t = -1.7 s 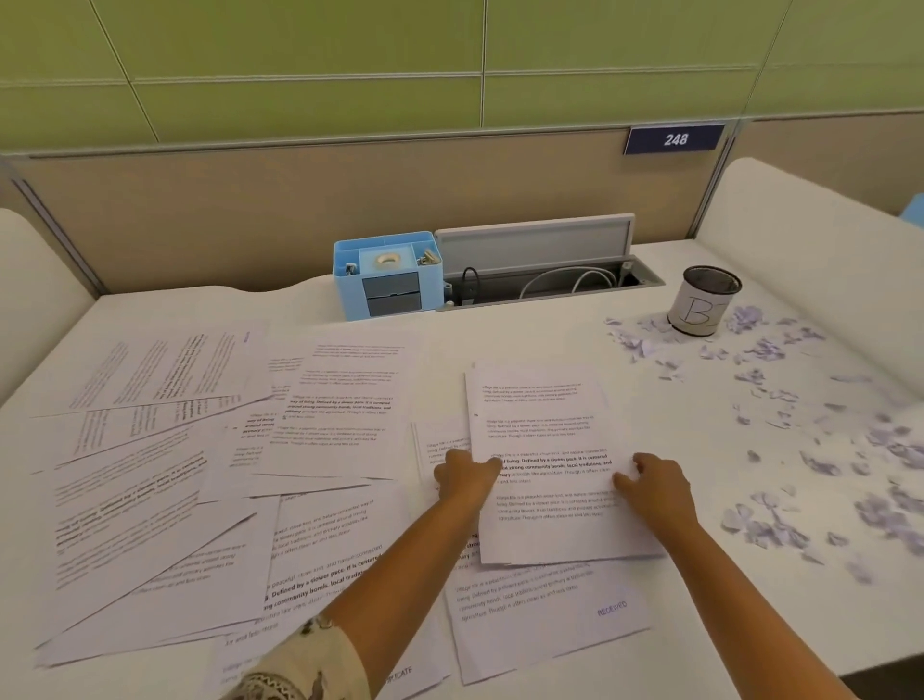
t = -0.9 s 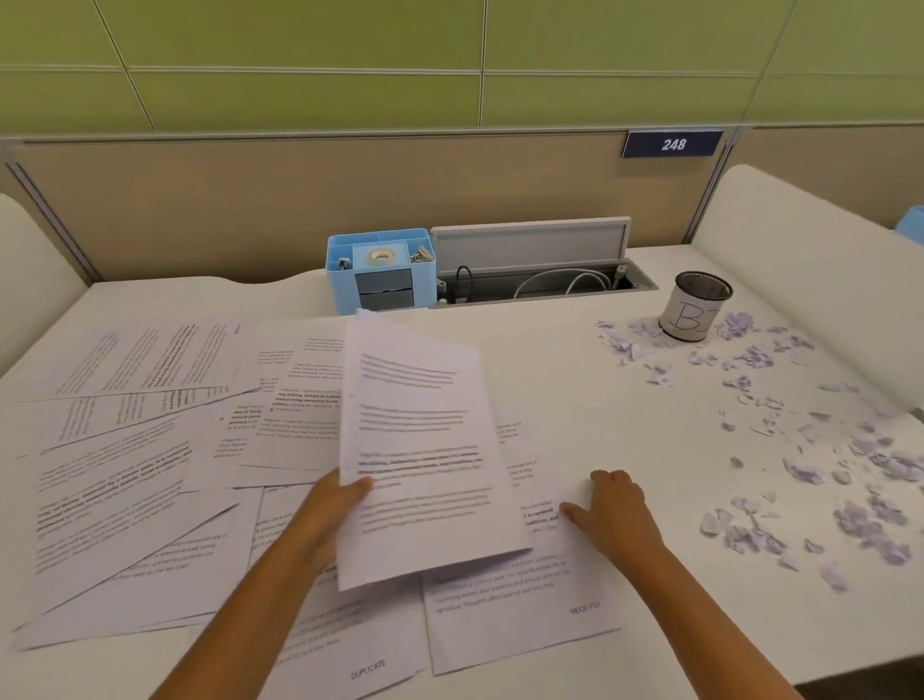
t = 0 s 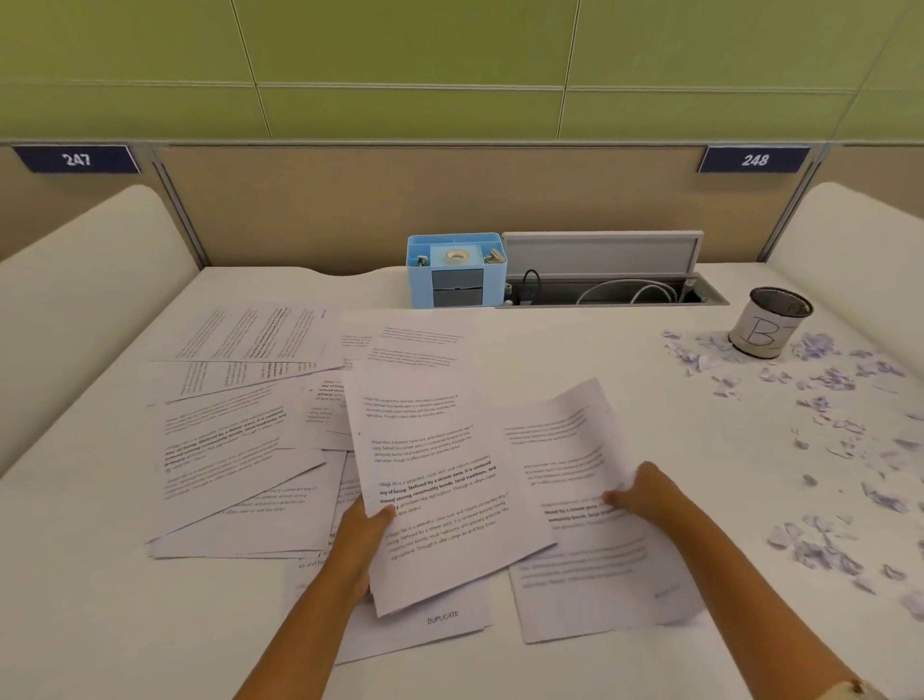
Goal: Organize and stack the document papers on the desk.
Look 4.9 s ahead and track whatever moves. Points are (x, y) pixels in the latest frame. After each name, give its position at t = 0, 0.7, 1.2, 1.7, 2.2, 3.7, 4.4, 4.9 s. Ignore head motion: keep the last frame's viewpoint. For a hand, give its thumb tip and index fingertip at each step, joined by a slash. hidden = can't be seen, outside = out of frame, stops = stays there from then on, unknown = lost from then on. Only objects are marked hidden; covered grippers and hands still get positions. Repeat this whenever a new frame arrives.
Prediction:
printed paper stack: (437, 481) (408, 466) (408, 466) (408, 466) (408, 466) hidden hidden hidden
paper stack stamped RECEIVED: (585, 512) (630, 460) (571, 390) (584, 379) (447, 457) (503, 364) (533, 387) (570, 385)
left hand: (394, 506)/(394, 485) (353, 481)/(332, 464) (535, 419)/(532, 399) (523, 417)/(524, 407) (396, 460)/(398, 454) (442, 396)/(443, 378) (488, 409)/(487, 392) (519, 439)/(509, 420)
right hand: (605, 494)/(639, 473) (695, 428)/(690, 417) (651, 396)/(651, 386) (648, 417)/(643, 417) (518, 449)/(511, 435) (575, 378)/(575, 363) (594, 417)/(590, 389) (651, 457)/(633, 443)

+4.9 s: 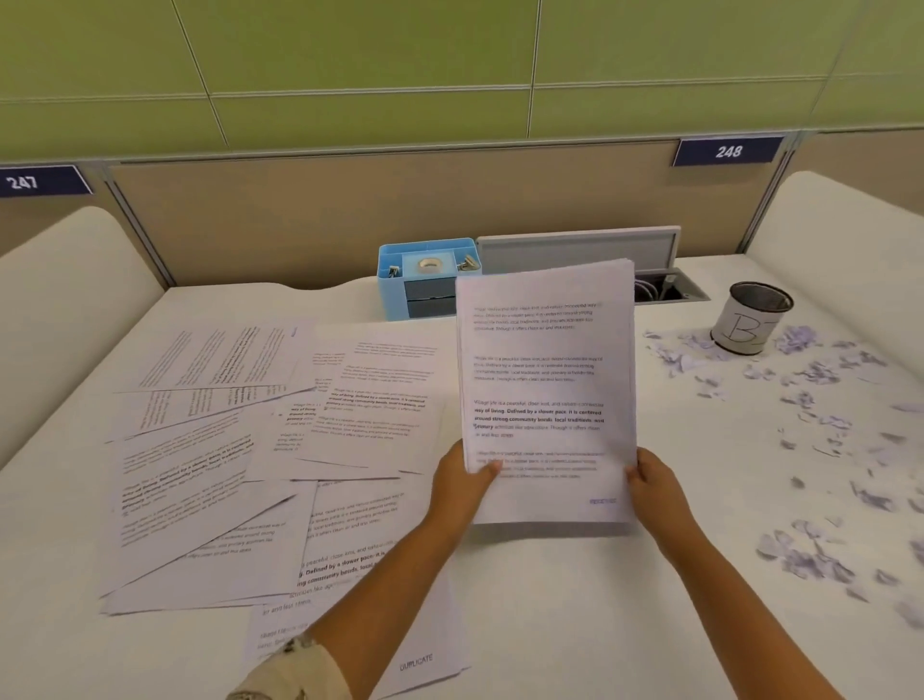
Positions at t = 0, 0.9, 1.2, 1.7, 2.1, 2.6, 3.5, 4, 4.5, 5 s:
paper stack stamped RECEIVED: (549, 397) (570, 447) stops
overlapping printed sheets: (361, 404) (361, 404) (361, 404) (361, 404) (336, 399) (335, 400) (269, 472) (290, 413) (302, 397) (368, 451)
printed text sheets: (188, 483) (188, 483) (188, 483) (188, 483) (188, 483) (188, 483) (188, 483) (188, 483) (188, 483) (215, 486)
left hand: (496, 459)/(486, 438) (391, 523)/(372, 498) (282, 607)/(239, 591) (216, 564)/(191, 550) (251, 511)/(210, 481) (234, 518)/(222, 516) (250, 489)/(259, 475) (244, 403)/(268, 394) (270, 419)/(270, 405) (111, 488)/(107, 500)
right hand: (635, 469)/(616, 454) (539, 500)/(534, 468) (448, 553)/(446, 518) (393, 517)/(402, 478) (328, 486)/(353, 424) (371, 456)/(358, 425) (336, 478)/(353, 445) (364, 413)/(361, 402) (374, 435)/(379, 413) (417, 468)/(428, 456)

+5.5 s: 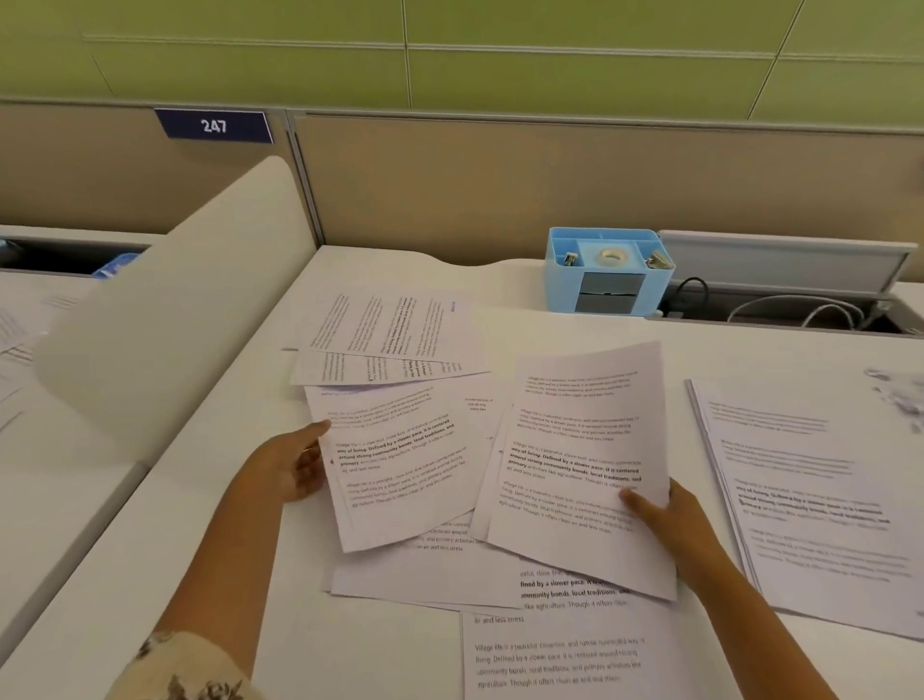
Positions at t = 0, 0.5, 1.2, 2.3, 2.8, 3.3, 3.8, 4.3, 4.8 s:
overlapping printed sheets: (577, 465) (583, 466) (611, 460) hidden hidden hidden hidden hidden hidden
printed text sheets: (397, 455) (398, 446) (475, 450) (542, 330) (567, 396) (700, 452) (703, 504) (694, 515) (674, 579)
printed text sheets: (426, 560) (426, 560) (426, 560) (426, 560) (426, 560) (432, 492) (456, 505) (452, 499) (553, 554)
left hand: (338, 429)/(337, 443) (345, 454)/(351, 445) (416, 452)/(429, 441) (467, 374)/(435, 340) (506, 396)/(496, 370) (390, 472)/(355, 463) (404, 490)/(369, 496) (370, 481)/(381, 493) (465, 511)/(460, 518)
right hand: (620, 490)/(629, 479) (623, 489)/(631, 478) (623, 488)/(618, 464) (629, 389)/(631, 369) (603, 431)/(606, 411) (747, 481)/(757, 463) (752, 537)/(763, 522) (745, 543)/(754, 523) (665, 559)/(659, 547)

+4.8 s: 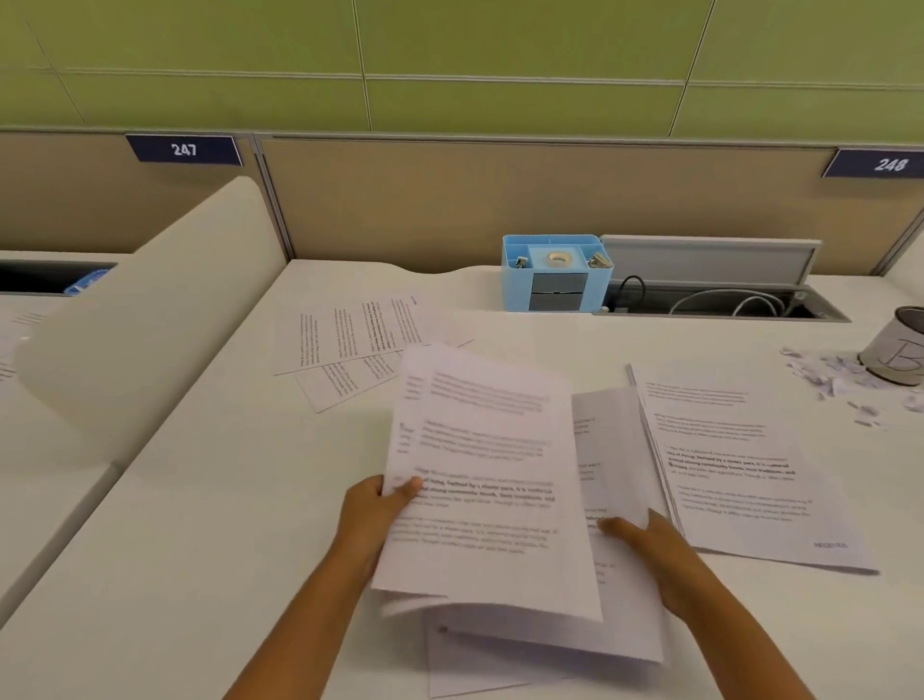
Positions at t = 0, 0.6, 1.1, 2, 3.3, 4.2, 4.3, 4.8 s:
printed text sheets: (484, 488) (525, 500) (550, 419) (531, 416) (742, 454) (728, 470) stops
left hand: (423, 481)/(420, 489) (463, 479)/(453, 471) (476, 442)/(450, 399) (457, 454)/(459, 434) (674, 461)/(676, 466) (660, 467)/(660, 487) (642, 460)/(625, 464) (471, 473)/(443, 458)
right hand: (600, 511)/(598, 505) (583, 513)/(579, 484) (593, 459)/(589, 428) (578, 490)/(577, 464) (850, 501)/(836, 471) (806, 481)/(808, 453) (764, 464)/(761, 437) (574, 479)/(594, 445)

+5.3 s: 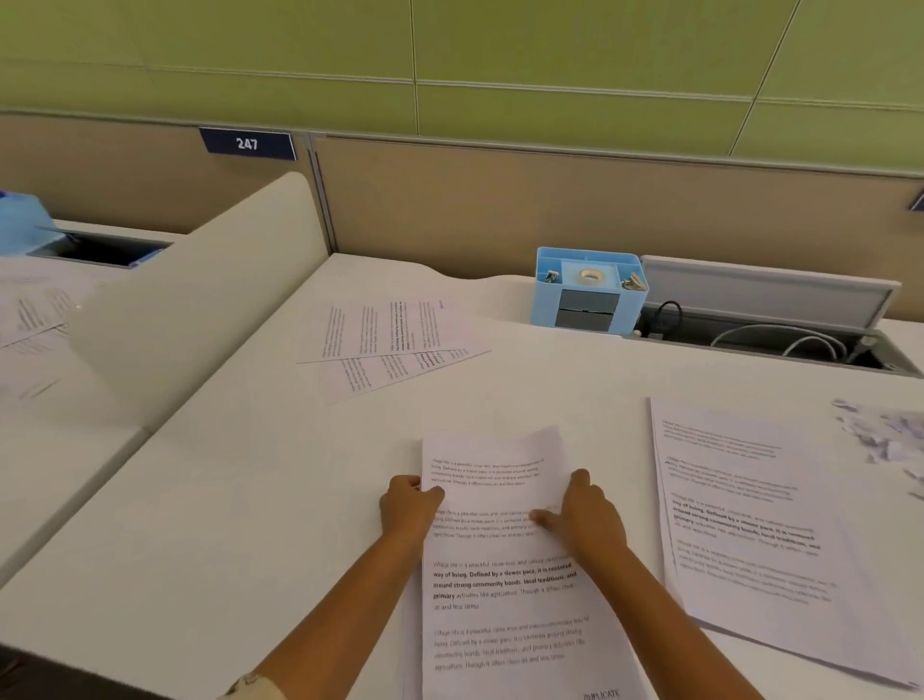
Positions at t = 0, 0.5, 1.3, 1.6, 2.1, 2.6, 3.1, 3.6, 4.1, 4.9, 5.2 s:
paper stack stamped DUPLICATE: (508, 570) (517, 510) (482, 387) (497, 406) (520, 430) (519, 426) (519, 428) (527, 467) (540, 509) (546, 511) (524, 510)
pair of printed sheets stamped RECEIVED: (387, 336) (387, 336) (387, 336) (387, 336) (387, 335) (388, 332) (422, 365) (475, 412) (504, 429) (508, 435) (528, 435)
left hand: (436, 492)/(438, 489) (454, 474)/(460, 478) (433, 392)/(436, 375) (441, 428)/(442, 415) (374, 393)/(349, 341) (373, 376)/(342, 346) (335, 395)/(350, 374) (441, 455)/(453, 444) (480, 494)/(479, 470) (445, 436)/(428, 423) (461, 453)/(446, 423)
right hand: (530, 512)/(571, 489) (594, 444)/(595, 443) (552, 391)/(583, 369) (557, 449)/(567, 440) (585, 463)/(588, 454) (582, 458)/(590, 450) (580, 456)/(589, 448) (573, 466)/(579, 460) (611, 439)/(572, 461) (576, 446)/(567, 462) (563, 468)/(567, 465)

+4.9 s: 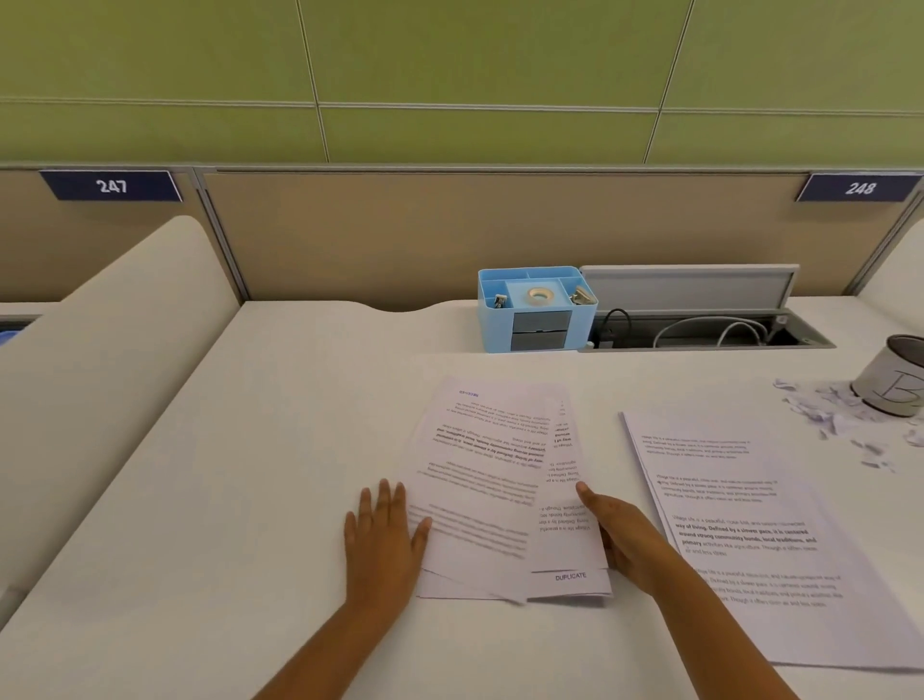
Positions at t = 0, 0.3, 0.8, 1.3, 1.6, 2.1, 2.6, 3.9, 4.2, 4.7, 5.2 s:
paper stack stamped DUPLICATE: (566, 582) (544, 589) hidden hidden hidden hidden hidden hidden hidden hidden hidden
pair of printed sheets stamped RECEIVED: (491, 483) (514, 480) (524, 442) (513, 435) (510, 452) (533, 472) (535, 475) (548, 498) (536, 519) (694, 539) (831, 536)
left hand: (431, 513)/(401, 491) (451, 527)/(424, 490) (470, 463)/(468, 454) (381, 403)/(423, 382) (430, 425)/(435, 409) (444, 409)/(436, 378) (449, 397)/(419, 346) (452, 493)/(465, 484) (454, 567)/(467, 557) (556, 548)/(561, 544) (676, 543)/(668, 548)
right hand: (572, 488)/(563, 506) (563, 516)/(563, 509) (578, 496)/(573, 461) (583, 461)/(577, 440) (572, 479)/(570, 458) (580, 433)/(596, 407) (614, 409)/(619, 369) (584, 501)/(586, 481) (603, 582)/(586, 550) (724, 566)/(734, 563) (835, 560)/(843, 559)

